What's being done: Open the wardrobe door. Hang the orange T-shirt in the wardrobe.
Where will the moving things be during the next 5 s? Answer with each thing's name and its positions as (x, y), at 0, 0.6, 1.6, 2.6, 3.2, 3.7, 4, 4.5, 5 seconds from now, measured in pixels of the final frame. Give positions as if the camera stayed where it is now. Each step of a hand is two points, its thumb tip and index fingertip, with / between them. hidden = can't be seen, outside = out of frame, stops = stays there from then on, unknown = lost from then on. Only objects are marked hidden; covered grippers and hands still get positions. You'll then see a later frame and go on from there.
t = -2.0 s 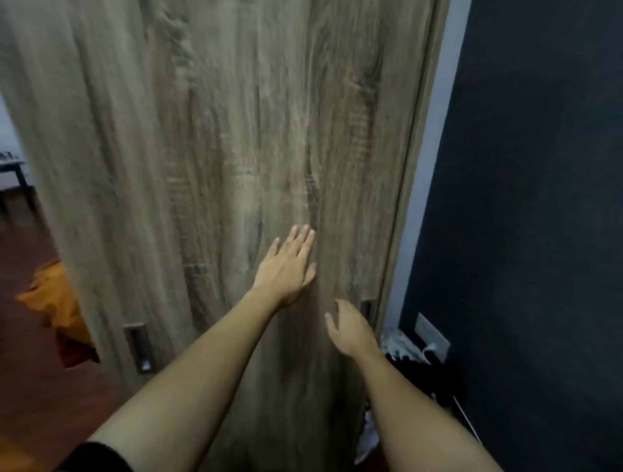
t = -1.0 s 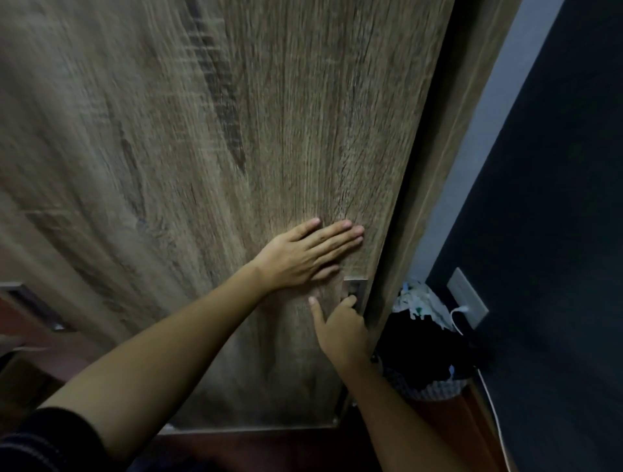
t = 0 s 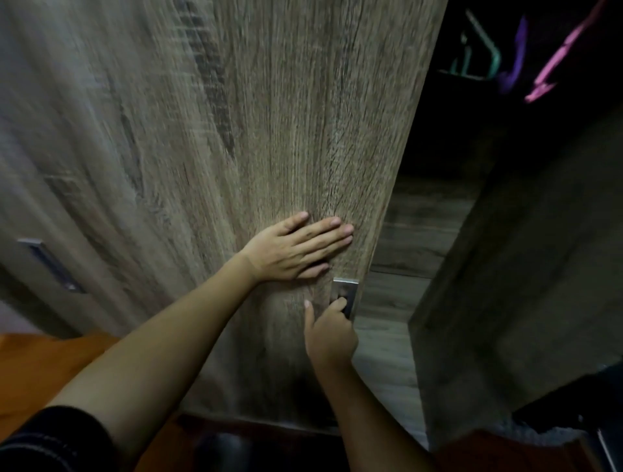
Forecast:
wooden sliding wardrobe door: (214, 165) (83, 155) hidden hidden hidden hidden hidden hidden hidden
orange T-shirt: (44, 370) (44, 370) (44, 370) (99, 404) (152, 356) (283, 311) (373, 305) (378, 276) (460, 229)
left hand: (328, 260)/(352, 232) (242, 245)/(255, 216) outside outside unknown
right hand: (311, 298)/(343, 295) (235, 296)/(267, 287) (44, 334)/(64, 335) outside unknown

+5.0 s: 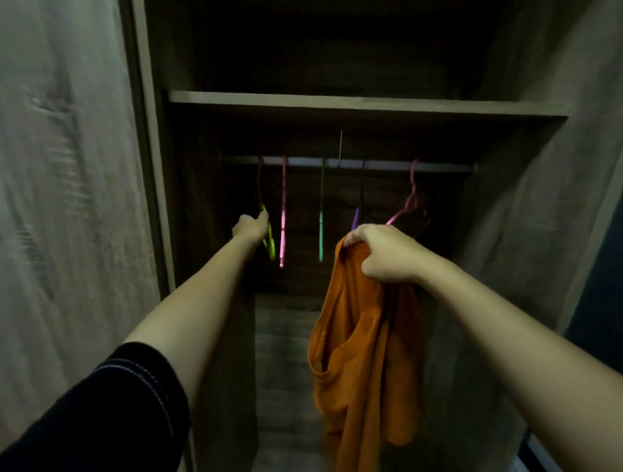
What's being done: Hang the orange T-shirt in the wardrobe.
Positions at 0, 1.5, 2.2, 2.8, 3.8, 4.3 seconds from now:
orange T-shirt: (368, 350) (336, 408) outside outside outside outside
lime green hanger: (267, 226) (205, 335) (284, 316) (343, 316) (255, 280) (295, 275)
left hand: (263, 211)/(253, 223) (123, 365)/(148, 366) (242, 387)/(231, 348) (224, 424)/(220, 418) (161, 310)/(153, 321) (184, 303)/(179, 309)
right hand: (368, 260)/(338, 238) (340, 296)/(321, 264) (302, 269)/(315, 269) (363, 291)/(383, 284) (429, 307)/(417, 323) (383, 286)/(371, 289)

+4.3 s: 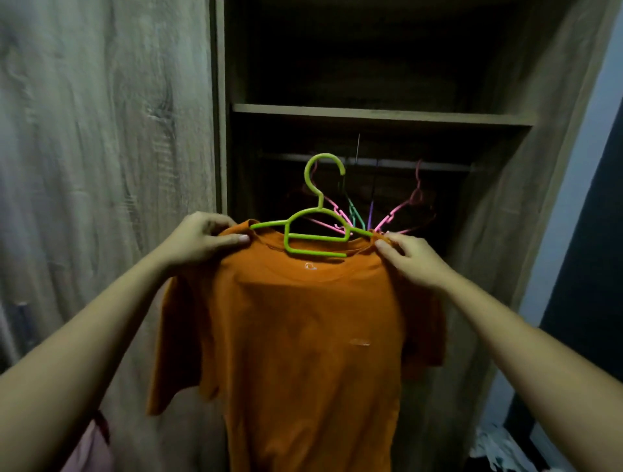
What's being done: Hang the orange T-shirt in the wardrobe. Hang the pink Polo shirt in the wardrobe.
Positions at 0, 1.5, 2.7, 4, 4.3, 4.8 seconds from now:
orange T-shirt: (307, 350) (248, 310) (291, 256) hidden hidden (299, 261)
lime green hanger: (317, 229) (269, 213) (289, 179) hidden hidden hidden
pink polo shirt: (90, 450) (90, 450) hidden outside outside outside
left hand: (247, 239)/(244, 243) (252, 259)/(251, 250) (301, 216)/(282, 197) outside outside outside
right hand: (378, 241)/(370, 245) (254, 233)/(256, 229) (287, 185)/(289, 180) (5, 396)/(26, 375) (13, 367)/(7, 373) (5, 373)/(6, 366)

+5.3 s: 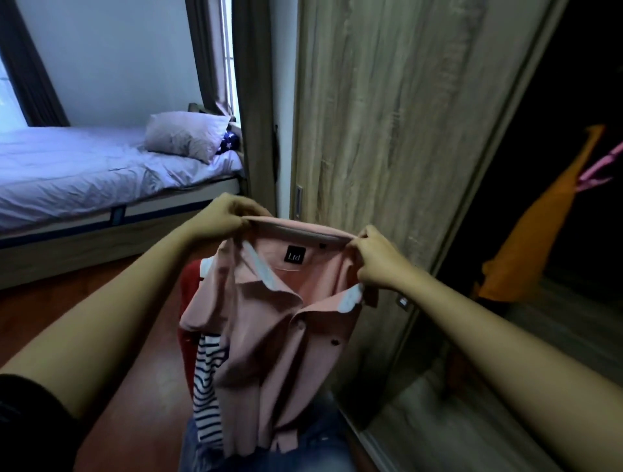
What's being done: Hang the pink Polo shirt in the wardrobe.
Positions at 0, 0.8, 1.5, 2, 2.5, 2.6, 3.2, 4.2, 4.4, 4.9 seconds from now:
pink polo shirt: (277, 336) outside outside outside outside outside outside outside outside outside
pink hanger: (599, 170) (599, 170) (599, 170) (599, 170) outside outside (568, 169) (613, 276) outside outside
left hand: (238, 231)/(269, 223) (411, 276)/(418, 255) (543, 258)/(542, 240) outside outside outside (543, 190)/(521, 196) (554, 288)/(547, 281) (554, 266)/(542, 258) (544, 363)/(559, 339)
right hand: (362, 267)/(348, 249) outside outside outside outside outside outside outside outside outside

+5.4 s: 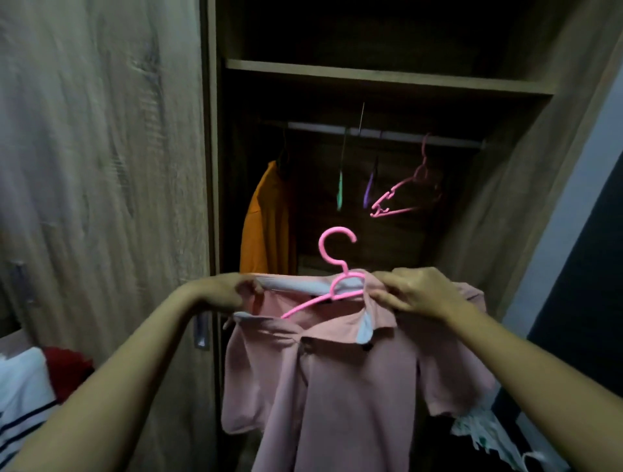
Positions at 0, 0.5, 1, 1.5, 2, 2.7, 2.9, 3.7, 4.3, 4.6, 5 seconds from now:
pink polo shirt: (350, 375) (341, 346) (337, 346) (301, 335) (306, 329) (313, 327) (300, 329) (274, 293) (299, 245) (292, 241) (300, 263)
pink hanger: (343, 287) (370, 235) (349, 233) (321, 212) (315, 200) (329, 198) (307, 197) (310, 158) (309, 137) (315, 141) (316, 148)
left hand: (242, 316)/(263, 298) (291, 259)/(274, 249) (292, 249)/(297, 231) (252, 226)/(260, 207) (243, 214)/(253, 196) (238, 233)/(220, 235) (222, 232)/(205, 240) (290, 227)/(292, 201) (307, 187)/(309, 175) (307, 192)/(308, 181) (310, 228)/(306, 215)
right hand: (375, 285)/(376, 280) (392, 248)/(392, 250) (378, 235)/(372, 227) (417, 245)/(415, 248) (410, 230)/(403, 214) (388, 214)/(390, 220) (373, 217)/(375, 193) (287, 177)/(289, 186) (291, 154)/(291, 160) (296, 166)/(297, 168) (298, 173)/(300, 174)

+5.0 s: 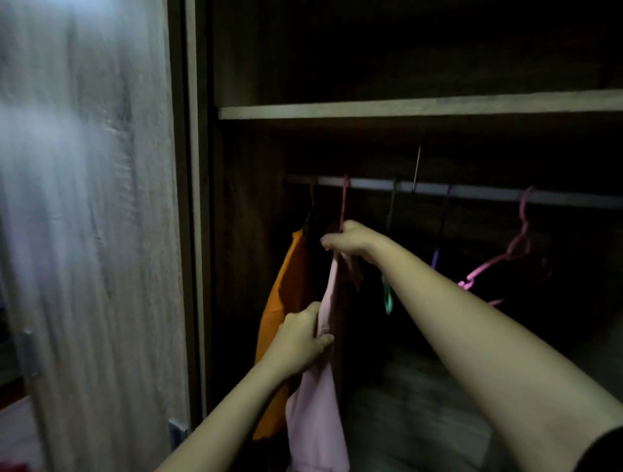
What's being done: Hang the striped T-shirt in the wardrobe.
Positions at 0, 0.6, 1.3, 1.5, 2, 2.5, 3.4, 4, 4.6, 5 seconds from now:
pink polo shirt: (319, 380) (301, 408) stops
pink hanger: (344, 214) (326, 227) stops
left hand: (333, 332)/(330, 307) (192, 382)/(196, 356) outside outside outside outside outside outside outside outside/(253, 441)
right hand: (323, 244)/(327, 245) (221, 301)/(223, 278) outside outside outside outside outside/(45, 419) outside unknown

